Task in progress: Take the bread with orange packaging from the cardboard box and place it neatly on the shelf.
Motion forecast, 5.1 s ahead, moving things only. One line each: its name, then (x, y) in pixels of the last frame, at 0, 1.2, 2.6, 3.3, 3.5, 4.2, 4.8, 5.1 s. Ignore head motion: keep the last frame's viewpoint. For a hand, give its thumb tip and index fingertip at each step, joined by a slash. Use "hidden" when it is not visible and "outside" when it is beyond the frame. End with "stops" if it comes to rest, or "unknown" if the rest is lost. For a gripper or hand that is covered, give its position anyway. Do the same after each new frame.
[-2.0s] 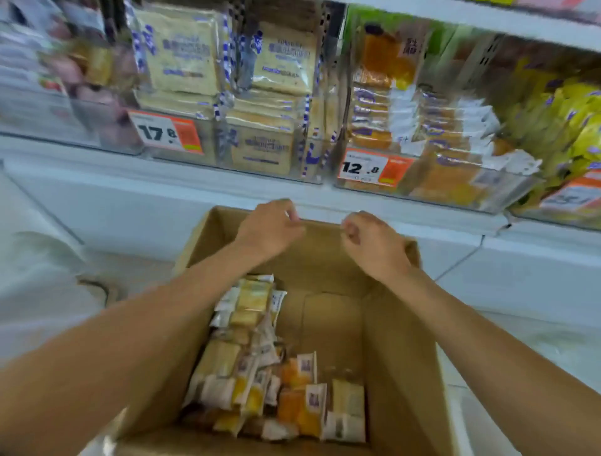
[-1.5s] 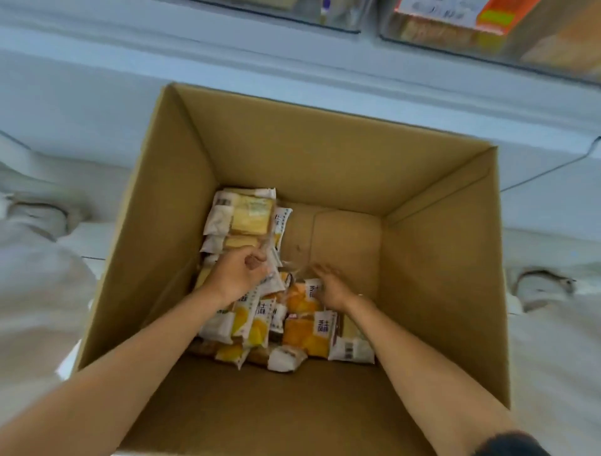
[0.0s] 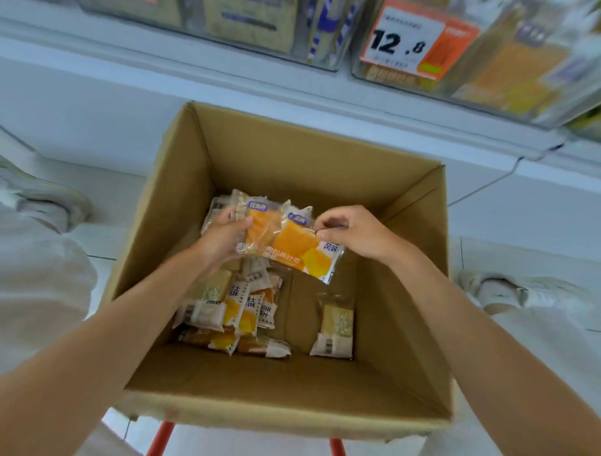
orange bread packet: (302, 247) outside stops
orange bread packet: (334, 330) (334, 330) (334, 330) (333, 329) (329, 327) (282, 255) (244, 253) (247, 240)
orange bread packet: (262, 347) (262, 347) (262, 347) (262, 347) (262, 347) (262, 347) (265, 339) (301, 286)
left hand: (252, 214)/(252, 209) outside (333, 107)/(320, 107) (263, 273)/(261, 269) (263, 271)/(258, 269) (269, 253)/(273, 253) (240, 247)/(234, 249) (246, 236)/(238, 236)
right hand: (318, 238)/(315, 236) outside (380, 122)/(385, 119) (328, 317)/(328, 303) (318, 310)/(326, 303) (300, 253)/(304, 238) (283, 336)/(277, 338) (311, 259)/(307, 268)

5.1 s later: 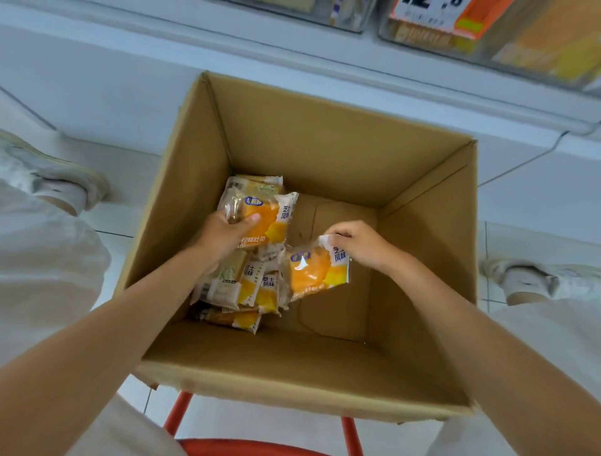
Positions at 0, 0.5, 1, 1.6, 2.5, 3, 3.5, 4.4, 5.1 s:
orange bread packet: (316, 267) (349, 166) (441, 68) outside outside outside hidden hidden hidden
orange bread packet: (252, 188) (252, 188) (252, 188) (252, 188) (252, 188) (252, 188) (255, 198) (292, 206) (296, 207)
left hand: (261, 215)/(253, 215) (332, 128)/(342, 150) outside/(384, 53) outside outside outside (261, 210)/(252, 189) (277, 194)/(279, 201) (280, 211)/(271, 212)
right hand: (327, 240)/(323, 249) (363, 118)/(362, 133) outside outside outside outside (321, 219)/(321, 207) (322, 197)/(316, 201) (313, 211)/(313, 200)

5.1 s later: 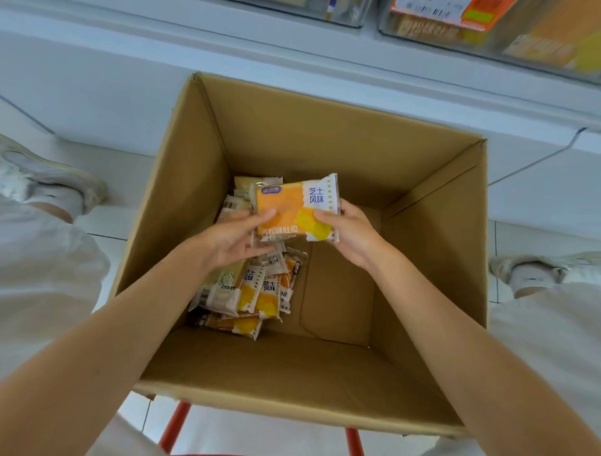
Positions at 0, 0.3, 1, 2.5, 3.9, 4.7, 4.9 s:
orange bread packet: (296, 210) (260, 209) (257, 205) hidden hidden hidden hidden
orange bread packet: (269, 297) (268, 296) (310, 265) outside hidden hidden hidden
orange bread packet: (245, 217) (245, 217) (245, 217) (245, 217) (270, 230) (289, 239) (304, 211)
left hand: (278, 215)/(270, 215) (244, 216)/(235, 206) (243, 215)/(240, 200) outside (287, 222)/(284, 231) (289, 238)/(285, 216) (279, 192)/(246, 183)
right hand: (313, 215)/(313, 202) (281, 291)/(286, 280) (324, 266)/(319, 251) outside (296, 238)/(304, 195) (284, 229)/(290, 189) (318, 200)/(317, 196)

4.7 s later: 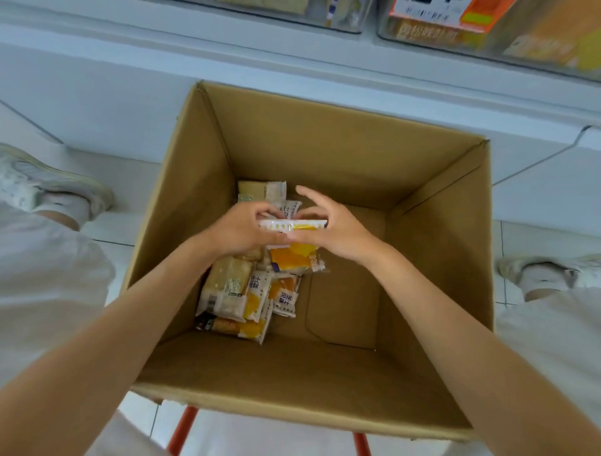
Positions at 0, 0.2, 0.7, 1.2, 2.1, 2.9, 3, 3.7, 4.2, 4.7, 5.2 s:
orange bread packet: (293, 243) (307, 215) (265, 213) (260, 209) hidden hidden hidden hidden hidden hidden hidden
orange bread packet: (280, 256) (280, 256) (282, 255) (303, 241) (306, 175) (391, 131) (432, 105) outside outside outside outside
left hand: (293, 242)/(289, 220) (282, 197)/(250, 188) (246, 211)/(240, 204) (240, 200)/(235, 199) (301, 166)/(306, 169) (364, 136)/(360, 124) (404, 105)/(384, 103) outside outside outside outside
right hand: (288, 233)/(293, 194) (321, 203)/(320, 199) (296, 261)/(301, 247) (319, 249)/(320, 246) (304, 223)/(300, 183) (394, 112)/(448, 60) (427, 103)/(410, 98) outside outside outside outside

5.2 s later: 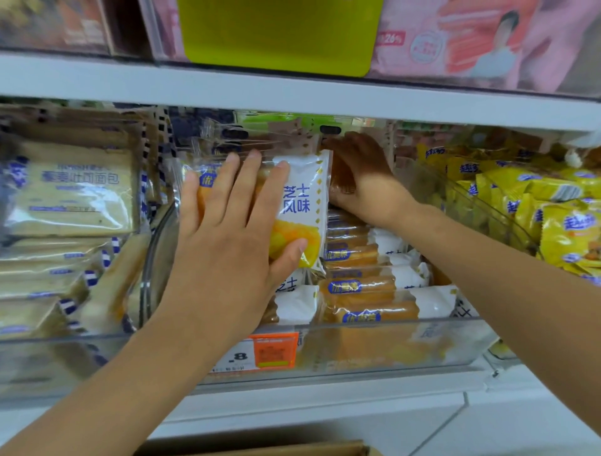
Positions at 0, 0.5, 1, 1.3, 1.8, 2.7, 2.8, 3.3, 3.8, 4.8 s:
orange bread packet: (346, 171) (344, 168) (369, 166) stops
left hand: (298, 234)/(274, 168) (297, 234)/(271, 169) (300, 234)/(277, 160) (218, 358)/(221, 328) outside outside outside outside outside outside
right hand: (322, 195)/(328, 147) (322, 196)/(328, 145) (347, 215)/(352, 167) (306, 383)/(314, 362) outside outside outside outside outside outside

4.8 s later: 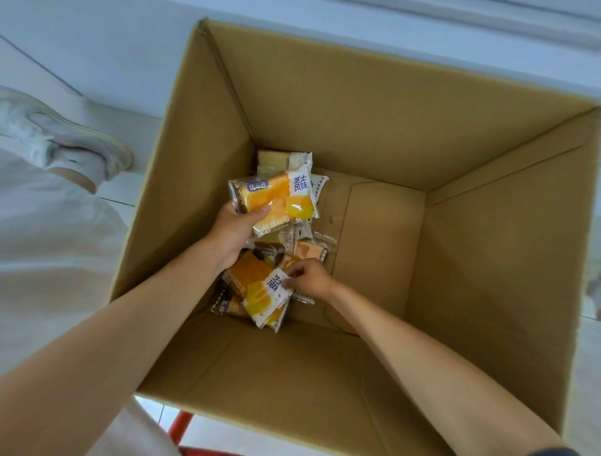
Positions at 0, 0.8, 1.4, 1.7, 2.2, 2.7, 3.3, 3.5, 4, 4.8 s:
orange bread packet: (275, 196) (404, 117) hidden hidden hidden hidden hidden hidden hidden hidden
orange bread packet: (257, 286) (440, 233) hidden hidden hidden hidden hidden hidden hidden hidden
left hand: (270, 210)/(266, 201) (379, 138)/(368, 137) unknown
right hand: (282, 284)/(284, 279) (440, 131)/(461, 96) unknown

